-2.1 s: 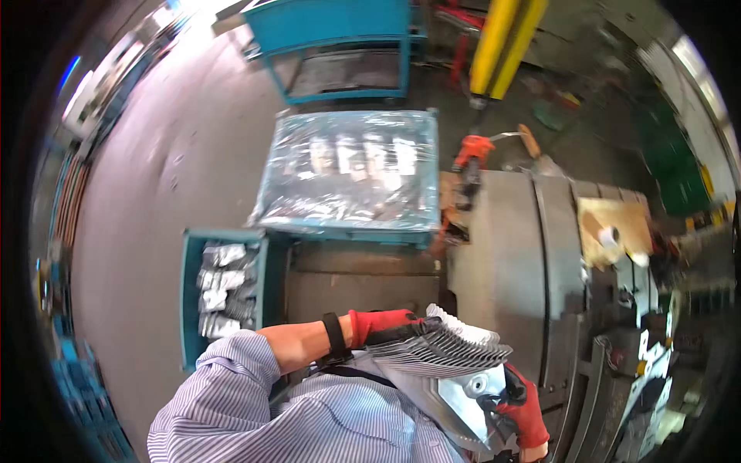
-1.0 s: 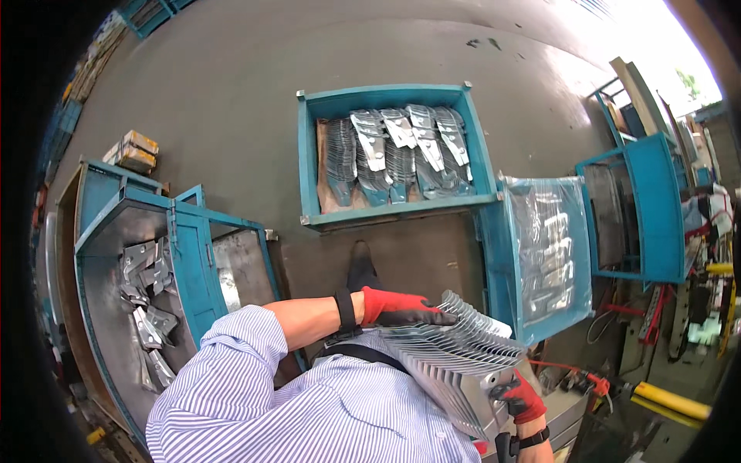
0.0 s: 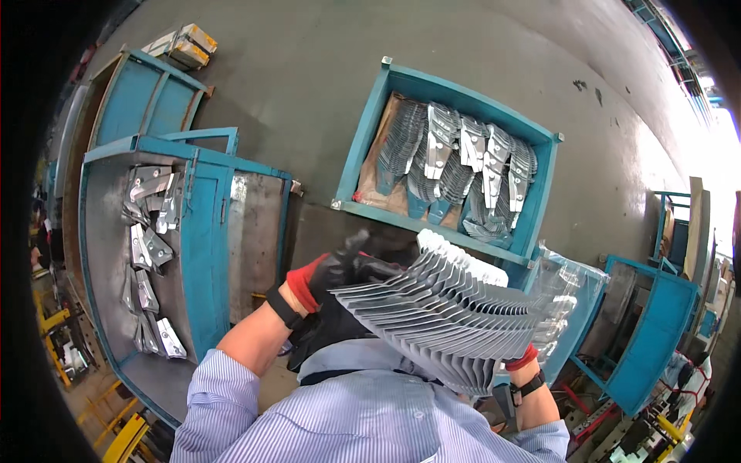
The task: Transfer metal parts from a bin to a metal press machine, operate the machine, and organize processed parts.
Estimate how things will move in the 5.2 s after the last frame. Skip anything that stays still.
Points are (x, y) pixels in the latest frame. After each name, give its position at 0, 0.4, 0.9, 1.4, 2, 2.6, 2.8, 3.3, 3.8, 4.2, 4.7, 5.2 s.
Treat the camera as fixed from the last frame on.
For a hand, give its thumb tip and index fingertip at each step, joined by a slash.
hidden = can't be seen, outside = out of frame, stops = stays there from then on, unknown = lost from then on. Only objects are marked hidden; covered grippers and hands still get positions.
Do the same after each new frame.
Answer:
large nested stack of stamped metal parts: (446, 313) (488, 267) (440, 155) (408, 119) (405, 115) (409, 112) (409, 111) (408, 93) (414, 93) (408, 102) (407, 105) (415, 100)
left hand: (365, 230)/(405, 273) (405, 189)/(443, 201) (407, 127)/(421, 137) (394, 105)/(404, 111) (382, 103)/(393, 115) (392, 101)/(400, 105) (388, 99)/(399, 107) (385, 102)/(387, 106) (407, 112)/(411, 98) (396, 125)/(405, 105) (393, 121)/(402, 107) (387, 134)/(400, 115)
right hand: (497, 348)/(494, 306) (502, 328)/(501, 293) (438, 219)/(449, 201) (405, 150)/(419, 147) (403, 135)/(414, 131) (403, 132)/(416, 133) (402, 132)/(420, 132) (385, 130)/(409, 130) (389, 131)/(412, 129) (385, 144)/(405, 140) (383, 146)/(403, 141) (388, 199)/(405, 199)

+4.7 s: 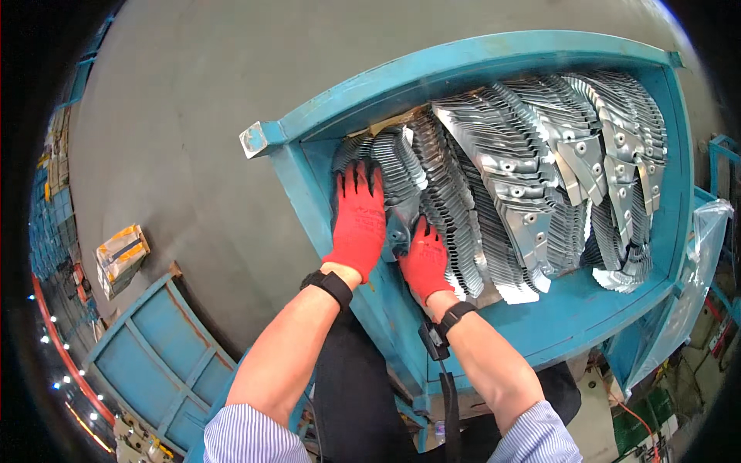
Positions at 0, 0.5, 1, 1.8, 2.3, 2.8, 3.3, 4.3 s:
large nested stack of stamped metal parts: (388, 185) (401, 214) (484, 276) hidden hidden hidden hidden hidden
left hand: (387, 210)/(380, 169) (400, 263)/(394, 210) (456, 445)/(443, 424) (618, 430)/(614, 418) outside outside outside outside
right hand: (406, 251)/(431, 216) (477, 378)/(501, 350) (575, 403)/(590, 383) outside outside outside outside outside

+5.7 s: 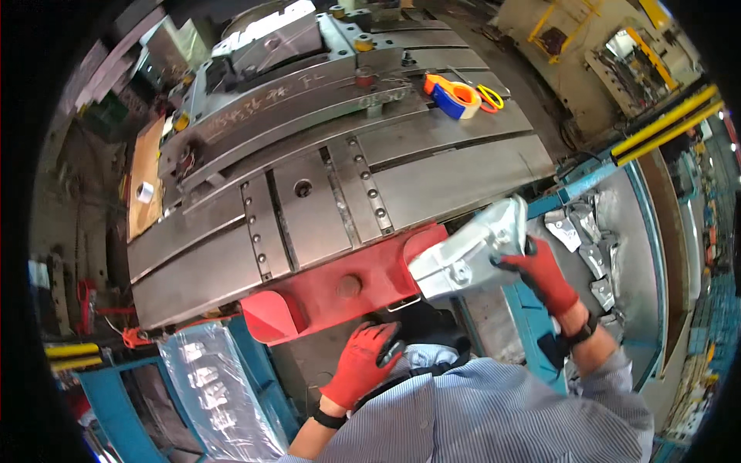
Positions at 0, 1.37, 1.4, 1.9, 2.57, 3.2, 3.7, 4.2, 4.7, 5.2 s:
small stack of stamped metal parts: (469, 249) (366, 181) (366, 182) (372, 188) (373, 185) (370, 179) stops
stamped silver metal bracket: hidden hidden hidden hidden hidden (287, 52) (263, 66) (265, 62) (277, 52) (277, 52)
left hand: (406, 353)/(402, 326) (415, 311)/(402, 287) (419, 310)/(406, 286) (413, 310)/(393, 294) (324, 298)/(314, 274) (300, 251)/(272, 231) (303, 261)/(272, 236) (304, 260)/(275, 234) (244, 289)/(245, 284) (271, 328)/(275, 324)
right hand: (507, 260)/(504, 241) (407, 212)/(399, 166) (405, 213)/(398, 166) (405, 203)/(396, 156) (415, 212)/(412, 161) (337, 69)/(320, 19) (284, 58)/(269, 42) (285, 58)/(276, 36) (435, 201)/(441, 159) (451, 267)/(448, 261)

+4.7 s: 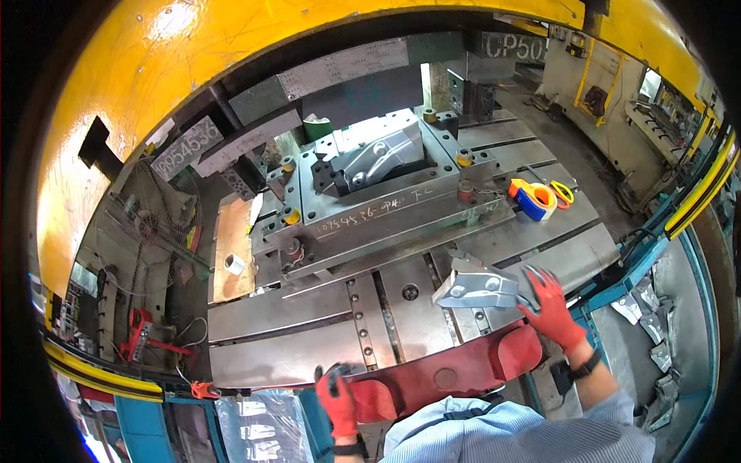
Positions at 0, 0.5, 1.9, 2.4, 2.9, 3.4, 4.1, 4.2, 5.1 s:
stamped silver metal bracket: (380, 159) (380, 159) (380, 159) (380, 159) (379, 157) (360, 231) (298, 351) (298, 351) (271, 360)
left hand: (345, 376)/(345, 371) (353, 405)/(357, 401) (301, 369)/(296, 372) (327, 174)/(321, 186) (340, 158)/(325, 163) (314, 236)/(302, 238) (274, 331)/(265, 333) (273, 329)/(264, 331) (319, 344)/(299, 329)
right hand: (526, 307)/(532, 270) (526, 354)/(524, 349) (542, 326)/(558, 300) (479, 314)/(487, 271) (484, 313)/(489, 273) (486, 311)/(491, 268) (494, 307)/(492, 260) (495, 307)/(492, 260) (501, 296)/(497, 248)

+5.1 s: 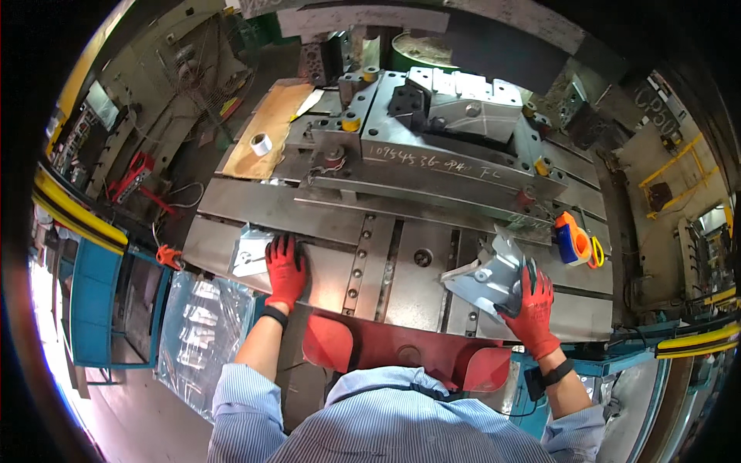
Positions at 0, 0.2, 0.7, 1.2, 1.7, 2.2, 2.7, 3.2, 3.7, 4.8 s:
stamped silver metal bracket: (255, 252) (273, 249) stops
stamped silver metal bracket: (486, 278) (497, 205) (455, 118) (450, 114) (475, 113) (475, 113) (475, 113) (475, 113) (475, 113) (396, 186)
left hand: (310, 258)/(298, 234) (324, 284)/(306, 259) (336, 322)/(314, 301) (317, 319)/(300, 305) (309, 338)/(311, 330) (304, 336)/(305, 327) (303, 341)/(304, 336) (305, 334)/(304, 332) (351, 164)/(338, 166) (351, 161)/(336, 158)
right hand: (507, 308)/(531, 263) (517, 248)/(540, 192) (485, 131)/(474, 90) (473, 143)/(478, 110) (529, 361)/(542, 352) (488, 372)/(491, 363) (483, 373)/(489, 363) (490, 373)/(495, 364) (493, 313)/(526, 280) (484, 313)/(513, 268)

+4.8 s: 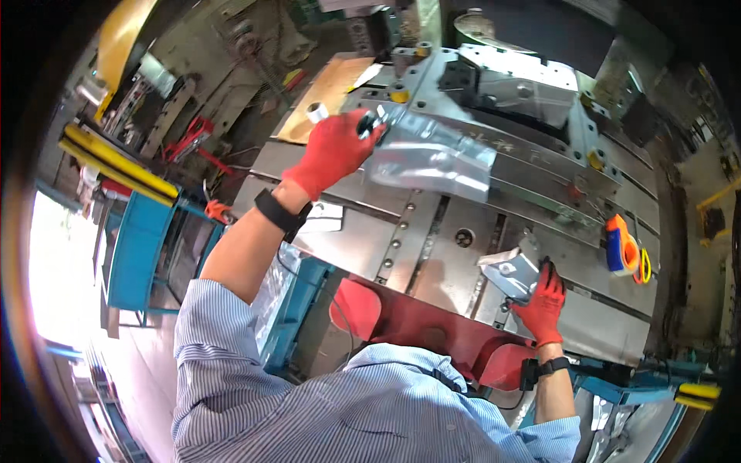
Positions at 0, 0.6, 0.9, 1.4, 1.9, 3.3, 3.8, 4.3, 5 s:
stamped silver metal bracket: (431, 156) (316, 217) (297, 214) (294, 213) (303, 213) stops
stamped silver metal bracket: hidden hidden hidden hidden hidden (501, 96) (479, 93) (516, 101) (516, 101)
left hand: (387, 129)/(374, 127) (309, 191)/(297, 188) (351, 214)/(336, 194) (353, 220)/(336, 199) (354, 180)/(378, 182) (384, 311)/(383, 289) (373, 300)/(368, 282) (363, 202)/(384, 195) (456, 249)/(453, 247)
right hand: (516, 304)/(552, 261) (524, 305)/(556, 260) (525, 305)/(557, 262) (526, 304)/(556, 262) (528, 305)/(557, 262) (531, 109)/(520, 69) (508, 110)/(506, 71) (380, 328)/(381, 296) (400, 322)/(408, 304)

